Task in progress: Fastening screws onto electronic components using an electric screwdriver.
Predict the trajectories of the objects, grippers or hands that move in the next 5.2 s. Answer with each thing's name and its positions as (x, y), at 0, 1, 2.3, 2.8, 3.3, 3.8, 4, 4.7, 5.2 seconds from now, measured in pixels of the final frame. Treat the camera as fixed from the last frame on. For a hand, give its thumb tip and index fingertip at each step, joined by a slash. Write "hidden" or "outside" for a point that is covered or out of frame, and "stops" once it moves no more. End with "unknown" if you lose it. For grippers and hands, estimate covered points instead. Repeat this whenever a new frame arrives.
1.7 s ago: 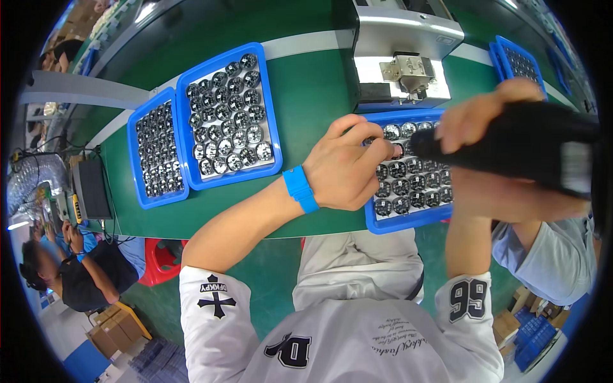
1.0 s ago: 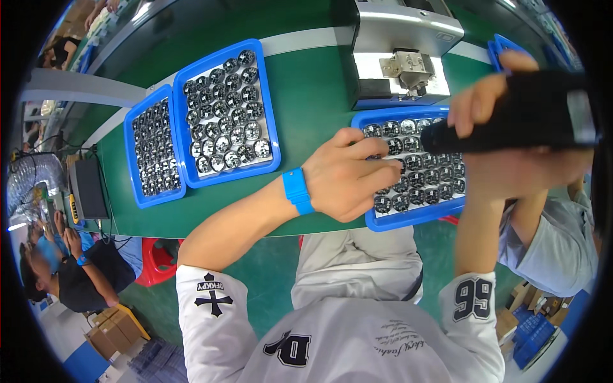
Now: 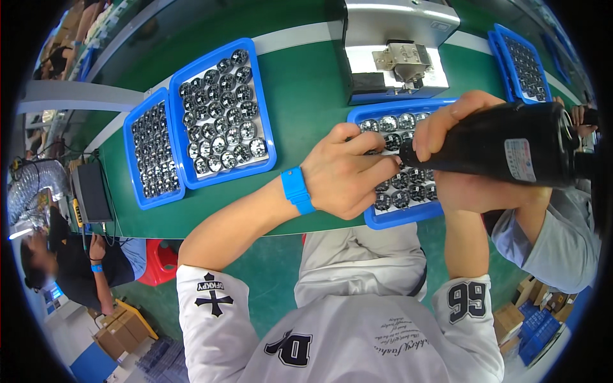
black electric screwdriver: (496, 144) (511, 114) (488, 182) (529, 61) (525, 63) (503, 190) (500, 185) (494, 189) (494, 189)
left hand: (366, 186)/(390, 169) (362, 181)/(396, 161) (366, 179)/(388, 165) (365, 184)/(391, 166) (356, 193)/(389, 177) (362, 205)/(390, 192) (363, 205)/(391, 192) (381, 201)/(394, 189) (383, 200)/(393, 188)

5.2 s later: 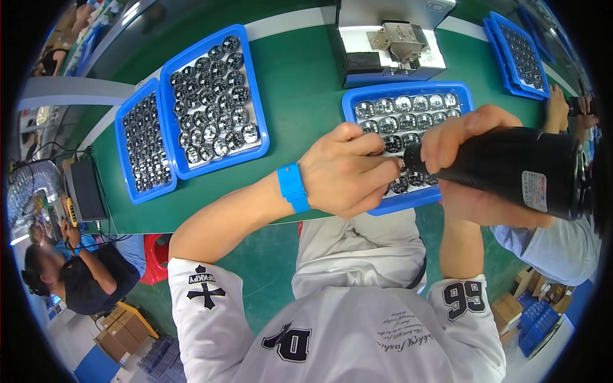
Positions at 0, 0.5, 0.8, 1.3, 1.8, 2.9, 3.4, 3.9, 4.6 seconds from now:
black electric screwdriver: (498, 165) (500, 154) (498, 153) (541, 81) outside (518, 186) (501, 183) (499, 178) (493, 193)
left hand: (380, 184)/(391, 172) (381, 183)/(392, 171) (380, 182)/(392, 170) (383, 184)/(398, 171) (380, 184)/(396, 173) (367, 186)/(394, 168) stops
right hand: (545, 258)/(472, 115) (553, 234)/(466, 90) (559, 225)/(462, 93) unknown

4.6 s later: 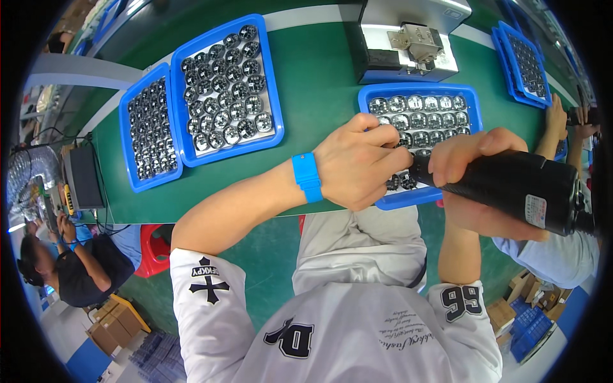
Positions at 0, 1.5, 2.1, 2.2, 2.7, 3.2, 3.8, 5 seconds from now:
black electric screwdriver: (500, 185) (528, 190) (507, 193) (504, 190) (534, 168) outside (514, 214) (506, 232)
left hand: (378, 181)/(397, 167) (368, 204)/(392, 197) (368, 199)/(396, 191) (366, 198)/(394, 190) (368, 199)/(398, 190) (372, 201)/(399, 191) (381, 191)/(412, 179) (373, 192)/(407, 181)
right hand: (549, 255)/(488, 130) (575, 267)/(544, 126) (550, 263)/(503, 146) (549, 259)/(498, 149) unknown

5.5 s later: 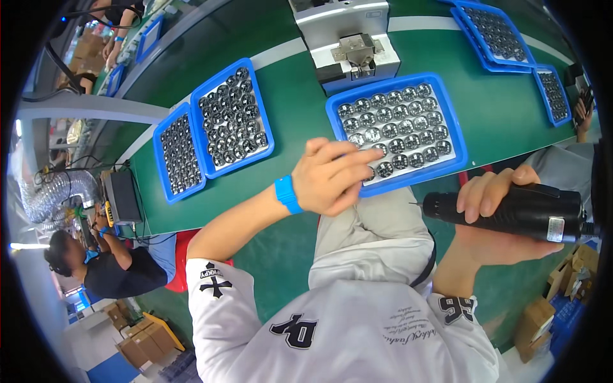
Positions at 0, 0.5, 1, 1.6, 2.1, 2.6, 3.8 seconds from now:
black electric screwdriver: (508, 211) (502, 208) (502, 204) (493, 187) (501, 140) outside (385, 35)
blue tray of round metal components: (397, 133) (397, 133) (397, 133) (392, 137) (381, 148) (386, 151) (386, 151)
left hand: (350, 180)/(365, 173) (361, 183)/(363, 176) (379, 179)/(379, 172) (342, 151)/(317, 115) (350, 142)/(353, 117) (359, 145)/(362, 118) (356, 144)/(357, 119)
right hand: (561, 250)/(515, 162) (556, 232)/(508, 166) (554, 226)/(504, 163) (549, 202)/(492, 145) (572, 145)/(503, 84) unknown

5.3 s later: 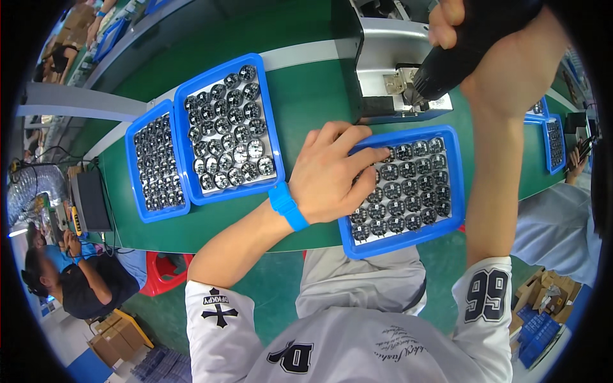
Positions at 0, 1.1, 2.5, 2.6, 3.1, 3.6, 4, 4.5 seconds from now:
black electric screwdriver: (471, 40) (473, 131) (523, 99) (514, 62) (516, 110) (468, 43) (510, 120) (483, 136)
left hand: (367, 172)/(381, 153) (360, 175)/(376, 156) (359, 174)/(381, 150) (356, 173)/(380, 147) (363, 190)/(382, 173) stops

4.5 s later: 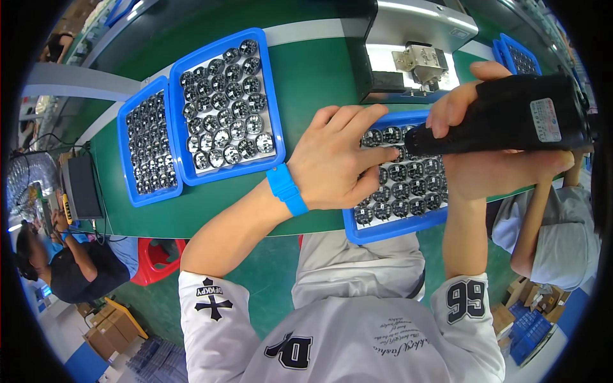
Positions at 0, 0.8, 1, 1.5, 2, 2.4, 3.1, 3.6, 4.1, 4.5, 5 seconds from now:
black electric screwdriver: (498, 118) (528, 116) (524, 40) (530, 124) (495, 136) (494, 158) (506, 26) (524, 146) (504, 160) (498, 164) (525, 163)
left hand: (369, 170)/(388, 155) (373, 171)/(390, 154) (369, 170)/(391, 152) (371, 169)/(392, 151) (368, 169)/(386, 152) (369, 168)/(386, 152) (366, 170)/(388, 151) (374, 188)/(393, 176) (380, 186)/(389, 176) stops

